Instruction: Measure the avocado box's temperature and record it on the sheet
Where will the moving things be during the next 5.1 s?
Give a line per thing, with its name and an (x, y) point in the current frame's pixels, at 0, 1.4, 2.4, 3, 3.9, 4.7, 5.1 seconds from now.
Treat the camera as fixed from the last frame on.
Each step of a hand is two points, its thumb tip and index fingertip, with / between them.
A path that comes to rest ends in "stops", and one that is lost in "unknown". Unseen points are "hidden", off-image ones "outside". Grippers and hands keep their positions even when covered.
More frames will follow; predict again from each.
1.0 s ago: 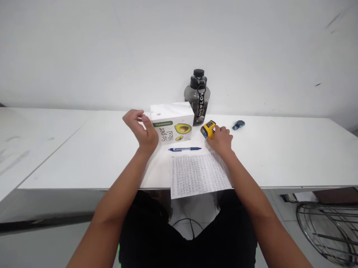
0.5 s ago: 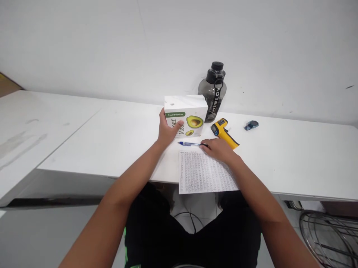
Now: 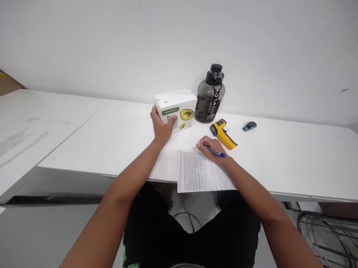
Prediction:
yellow infrared thermometer: (222, 133) (222, 133) (222, 133) (222, 133) (222, 133) (219, 129) (210, 131)
blue ballpoint pen: (213, 151) (206, 146) (204, 147) (203, 146) (194, 152) (189, 149) (189, 149)
left hand: (176, 116)/(157, 104) (174, 116)/(152, 100) (174, 116)/(151, 100) (174, 115)/(151, 99) (174, 114)/(152, 100) (174, 114)/(152, 100) (174, 114)/(155, 102)
right hand: (196, 145)/(200, 146) (196, 143)/(203, 151) (196, 143)/(204, 151) (197, 143)/(205, 150) (202, 144)/(196, 138) (214, 136)/(228, 124) (204, 137)/(213, 133)

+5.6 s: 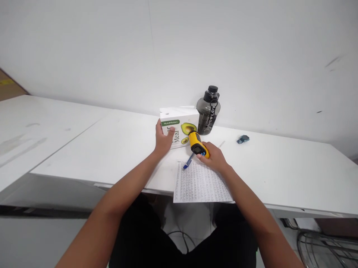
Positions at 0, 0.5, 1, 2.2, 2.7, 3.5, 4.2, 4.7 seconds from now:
white avocado Super Meal box: (179, 130) (184, 129) (186, 129) (185, 128) (175, 124) (172, 125) (177, 128) (179, 129)
yellow infrared thermometer: (198, 145) (196, 145) (198, 145) (204, 142) (203, 143) (205, 143) (211, 143) (211, 143)
blue ballpoint pen: (189, 160) (189, 160) (189, 160) (189, 160) (189, 160) (189, 160) (193, 159) (198, 158)
left hand: (173, 126)/(164, 117) (166, 130)/(169, 117) (166, 130)/(170, 116) (172, 130)/(170, 115) (164, 123)/(155, 111) (157, 123)/(158, 114) (167, 132)/(155, 111) (172, 134)/(159, 113)
right hand: (196, 154)/(198, 146) (195, 156)/(196, 147) (197, 156)/(198, 146) (204, 152)/(203, 146) (203, 152)/(202, 147) (203, 150)/(207, 142) (196, 154)/(192, 153) unknown

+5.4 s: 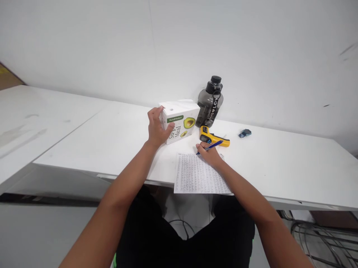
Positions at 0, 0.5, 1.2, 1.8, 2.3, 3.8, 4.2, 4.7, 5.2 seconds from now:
blue ballpoint pen: (210, 147) (210, 148) (209, 148) (209, 147) (209, 146) (212, 144) (210, 148) (200, 151) (190, 151)
right hand: (196, 144)/(203, 152) (196, 145)/(203, 153) (196, 145)/(203, 153) (196, 146)/(203, 153) (196, 146)/(202, 154) (197, 144)/(204, 152) (196, 145)/(196, 147) (202, 148)/(197, 140) (200, 149)/(195, 145)

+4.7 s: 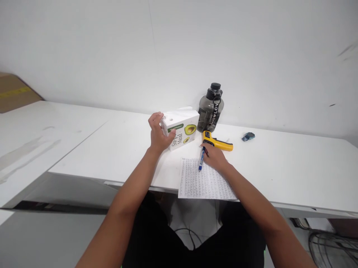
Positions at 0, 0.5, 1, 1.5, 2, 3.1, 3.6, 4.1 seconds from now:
yellow infrared thermometer: (215, 141) (215, 141) (209, 140) (210, 141) (202, 143) (200, 143) stops
blue ballpoint pen: (202, 157) (192, 157) stops
left hand: (175, 131)/(162, 114) (175, 131)/(166, 115) (175, 130)/(164, 114) (174, 130)/(162, 117) (175, 130)/(164, 116) (172, 128)/(168, 118) stops
right hand: (205, 153)/(200, 145) (203, 154)/(199, 150) (210, 143)/(210, 140) (206, 147)/(213, 139) (199, 150)/(205, 141) (202, 151)/(200, 145) stops

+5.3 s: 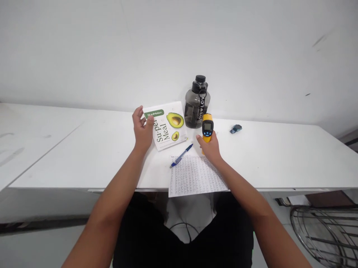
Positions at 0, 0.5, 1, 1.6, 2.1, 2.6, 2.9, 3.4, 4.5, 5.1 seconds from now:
yellow infrared thermometer: (208, 129) (210, 128) (211, 129) (211, 128) (207, 129) (203, 129) (204, 132) (208, 137) stops
blue ballpoint pen: (181, 156) (181, 156) (181, 156) (181, 156) (181, 156) (181, 156) (181, 156) (181, 156) (210, 149) (206, 151)
left hand: (150, 118)/(141, 107) (151, 116)/(142, 108) (151, 117)/(142, 108) (152, 117)/(142, 108) (151, 117)/(142, 108) (151, 116)/(142, 108) (152, 117)/(142, 108) (152, 117)/(143, 108) (152, 120)/(144, 106) (156, 125)/(150, 112)

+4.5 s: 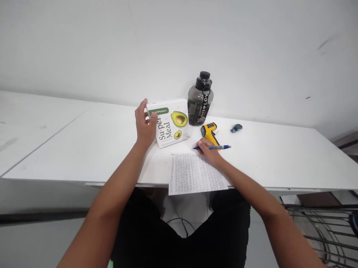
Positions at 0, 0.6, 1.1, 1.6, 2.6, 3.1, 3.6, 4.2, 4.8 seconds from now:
blue ballpoint pen: (213, 147) (208, 148) (207, 149) (208, 148) (208, 148) (209, 147) (208, 154) (192, 158) (187, 161)
left hand: (156, 115)/(147, 100) (160, 120)/(154, 106) (161, 122)/(152, 103) (161, 124)/(152, 104) (161, 123)/(150, 105) (161, 122)/(151, 106) stops
right hand: (197, 141)/(197, 149) (193, 146)/(198, 154) (193, 146)/(198, 154) (193, 146)/(199, 154) (194, 145)/(201, 154) (194, 144)/(198, 153) (192, 146)/(191, 148) (191, 150)/(190, 144) (192, 153)/(188, 147)

